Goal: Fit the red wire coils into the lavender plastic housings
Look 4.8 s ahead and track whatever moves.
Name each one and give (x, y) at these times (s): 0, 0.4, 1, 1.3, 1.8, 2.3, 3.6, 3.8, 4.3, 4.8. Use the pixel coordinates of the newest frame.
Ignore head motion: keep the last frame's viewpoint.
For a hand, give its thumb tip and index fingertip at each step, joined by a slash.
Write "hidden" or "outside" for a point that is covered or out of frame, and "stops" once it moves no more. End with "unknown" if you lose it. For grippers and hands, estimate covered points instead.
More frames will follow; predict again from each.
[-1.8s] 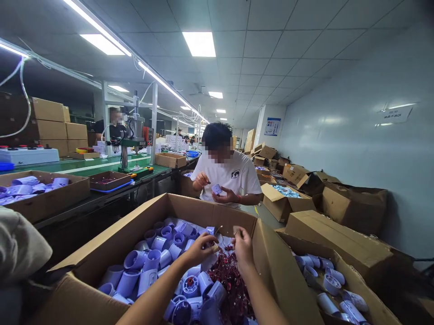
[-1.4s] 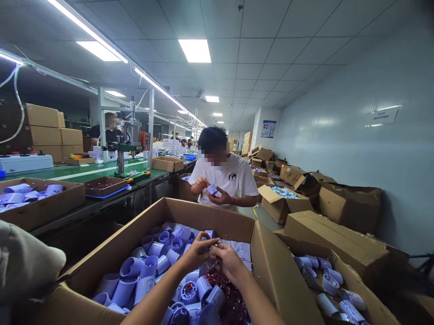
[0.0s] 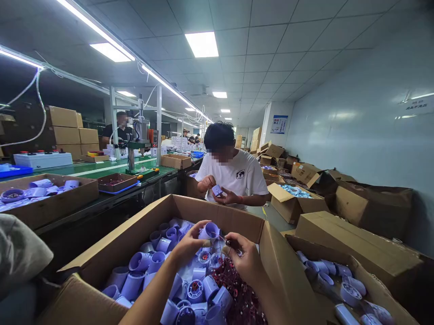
lavender plastic housing: (210, 232) (206, 228) (211, 233) (213, 236) (218, 238) (220, 244) (217, 244) (215, 239) (218, 243) (216, 243)
red wire coil: (228, 242) (227, 243) (222, 245) (219, 240) (219, 242) (221, 249) (218, 245) (215, 240) (218, 245) hidden
left hand: (210, 245)/(210, 225) (200, 221)/(206, 221) unknown
right hand: (224, 247)/(222, 241) (221, 247)/(218, 241) (219, 248)/(214, 242) (220, 246)/(216, 237) (218, 243)/(217, 243) (225, 247)/(225, 243) (220, 244)/(220, 239) (221, 246)/(218, 232) (219, 243)/(216, 231) (217, 241)/(212, 230)

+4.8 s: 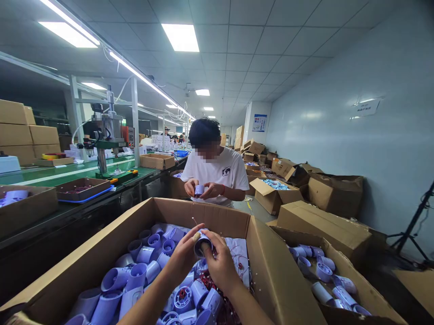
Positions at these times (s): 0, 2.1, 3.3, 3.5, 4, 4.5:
right hand: (204, 244)/(199, 232) (198, 309)/(198, 287) (195, 261)/(192, 268) (207, 237)/(203, 243) (209, 232)/(211, 244) (220, 228)/(216, 232)

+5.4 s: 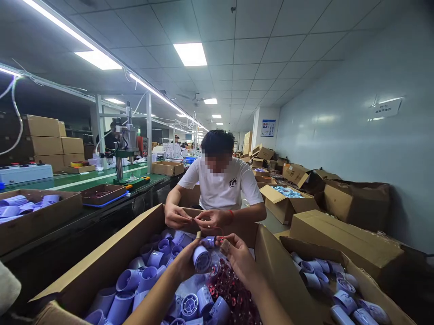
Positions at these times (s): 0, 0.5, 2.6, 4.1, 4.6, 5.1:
lavender plastic housing: (201, 258) (205, 243) (210, 239) (210, 239) (210, 240) (212, 246)
red wire coil: (219, 240) (227, 243) (216, 244) (212, 244) (211, 246) (214, 251)
left hand: (205, 236)/(206, 246) (212, 252)/(208, 236) (206, 234)/(211, 230) (208, 242)/(211, 237) (204, 234)/(208, 235) (210, 242)/(209, 243)
right hand: (224, 241)/(224, 242) (224, 243)/(225, 244) (213, 247)/(211, 241) (212, 245)/(212, 248) (211, 245)/(211, 251) (218, 247)/(214, 240)

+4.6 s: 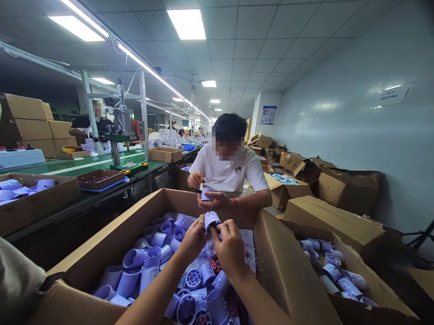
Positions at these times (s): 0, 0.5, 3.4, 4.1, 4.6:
lavender plastic housing: hidden hidden (201, 257) (202, 251) (197, 228)
red wire coil: hidden hidden (218, 229) (212, 232) (222, 216)
left hand: (207, 216)/(210, 218) (213, 224)/(212, 225) (215, 237)/(215, 239) (204, 223)/(214, 233) (197, 221)/(198, 218)
right hand: (213, 227)/(213, 232) (220, 229)/(216, 222) (216, 218)/(215, 219) (205, 235)/(203, 229) (226, 219)/(225, 212)

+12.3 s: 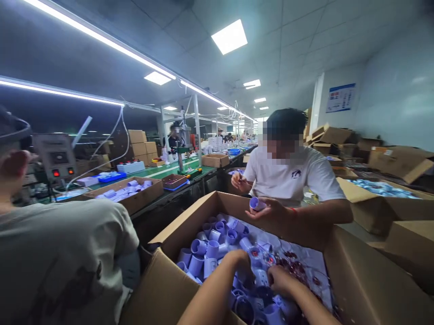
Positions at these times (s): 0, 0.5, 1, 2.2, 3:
lavender plastic housing: hidden hidden (259, 257) (251, 230) (251, 228)
red wire coil: hidden (270, 249) (274, 241) (279, 226) (269, 240)
right hand: (276, 290)/(270, 288) (269, 231)/(272, 227) (269, 230)/(272, 227) (281, 228)/(280, 228) (266, 244)/(264, 243)

